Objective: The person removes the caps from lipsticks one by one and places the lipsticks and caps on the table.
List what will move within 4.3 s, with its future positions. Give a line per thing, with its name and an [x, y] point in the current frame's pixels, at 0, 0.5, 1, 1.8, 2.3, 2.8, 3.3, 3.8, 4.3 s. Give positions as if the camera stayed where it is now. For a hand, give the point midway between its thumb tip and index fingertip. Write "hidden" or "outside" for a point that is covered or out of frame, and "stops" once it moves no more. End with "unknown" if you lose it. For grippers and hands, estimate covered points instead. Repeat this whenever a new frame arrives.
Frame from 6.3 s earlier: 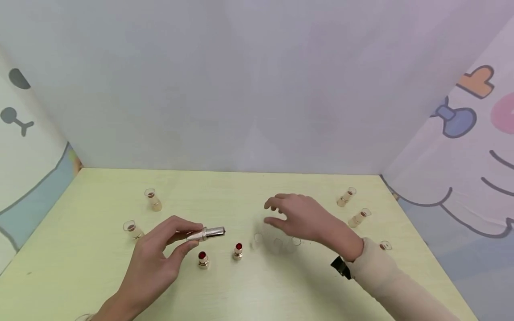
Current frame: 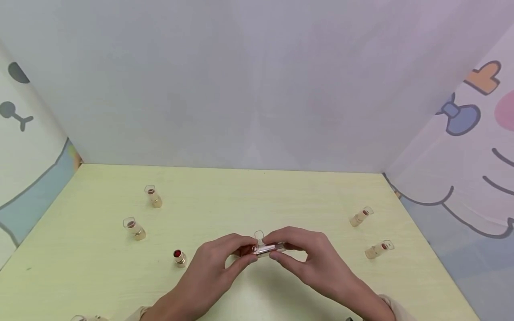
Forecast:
gold lipstick tube with red tip: [259, 251] [258, 253] [252, 250] [253, 249] [253, 249] [254, 249] [254, 249] [248, 245] [243, 273]
clear plastic lipstick cap: [271, 248] [273, 251] [283, 245] [312, 235] [317, 236] [311, 242] [311, 244] [315, 243] [315, 243]
left hand: [259, 259] [259, 263] [253, 259] [252, 259] [253, 260] [253, 259] [253, 258] [244, 252] [242, 280]
right hand: [267, 255] [268, 258] [281, 251] [310, 240] [317, 240] [313, 248] [312, 250] [313, 245] [326, 243]

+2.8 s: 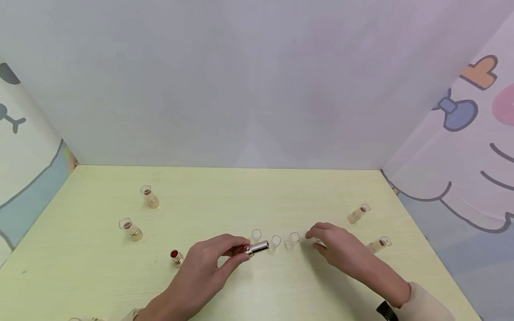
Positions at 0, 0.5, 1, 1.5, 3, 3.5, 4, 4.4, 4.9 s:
gold lipstick tube with red tip: [251, 249] [250, 249] [244, 244] [240, 272] [235, 287] stops
gold lipstick tube with red tip: [357, 215] [357, 215] [357, 215] [357, 215] [357, 215] [358, 215] [349, 208] [327, 204] [302, 221]
clear plastic lipstick cap: [363, 210] [363, 210] [363, 210] [363, 210] [363, 210] [365, 211] [359, 205] [340, 203] [315, 221]
left hand: [250, 258] [250, 258] [241, 251] [240, 280] [237, 296] [235, 295] [234, 286] [227, 265] [236, 249]
right hand: [311, 247] [310, 248] [311, 243] [324, 241] [359, 214] [362, 215] [352, 209] [337, 206] [311, 224]

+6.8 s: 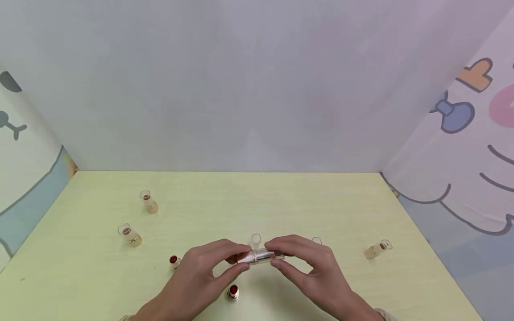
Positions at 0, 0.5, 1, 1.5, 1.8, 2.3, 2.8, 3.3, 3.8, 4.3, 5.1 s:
gold lipstick tube with red tip: [255, 257] [255, 259] [254, 255] [255, 255] [255, 256] [239, 247] [236, 245] [234, 245] [233, 247] [233, 249] [226, 255]
clear plastic lipstick cap: [270, 255] [270, 257] [268, 254] [269, 254] [269, 255] [283, 243] [285, 239] [284, 253] hidden hidden [264, 282]
left hand: [250, 266] [249, 267] [247, 263] [249, 264] [249, 265] [235, 256] [230, 254] [228, 253] [227, 256] [227, 258] [218, 264]
right hand: [270, 261] [270, 262] [267, 259] [269, 260] [269, 262] [287, 249] [288, 245] [275, 262] [262, 288] [267, 297] [271, 278]

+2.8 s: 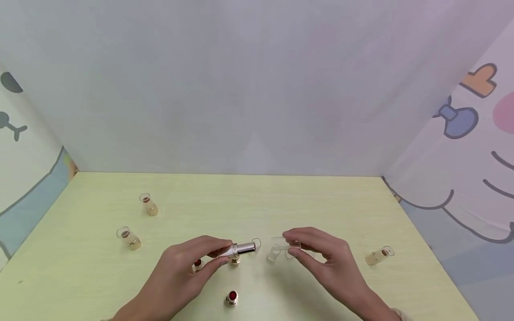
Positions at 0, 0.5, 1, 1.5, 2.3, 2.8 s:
gold lipstick tube with red tip: [236, 250] [234, 250] [233, 252] [233, 254] [225, 260] [209, 274]
clear plastic lipstick cap: [286, 244] [285, 258] hidden hidden [264, 288] [264, 288]
left hand: [229, 259] [227, 259] [227, 262] [227, 263] [217, 270] [204, 281]
right hand: [289, 250] [275, 268] [262, 294] [267, 303] [271, 284] [325, 257]

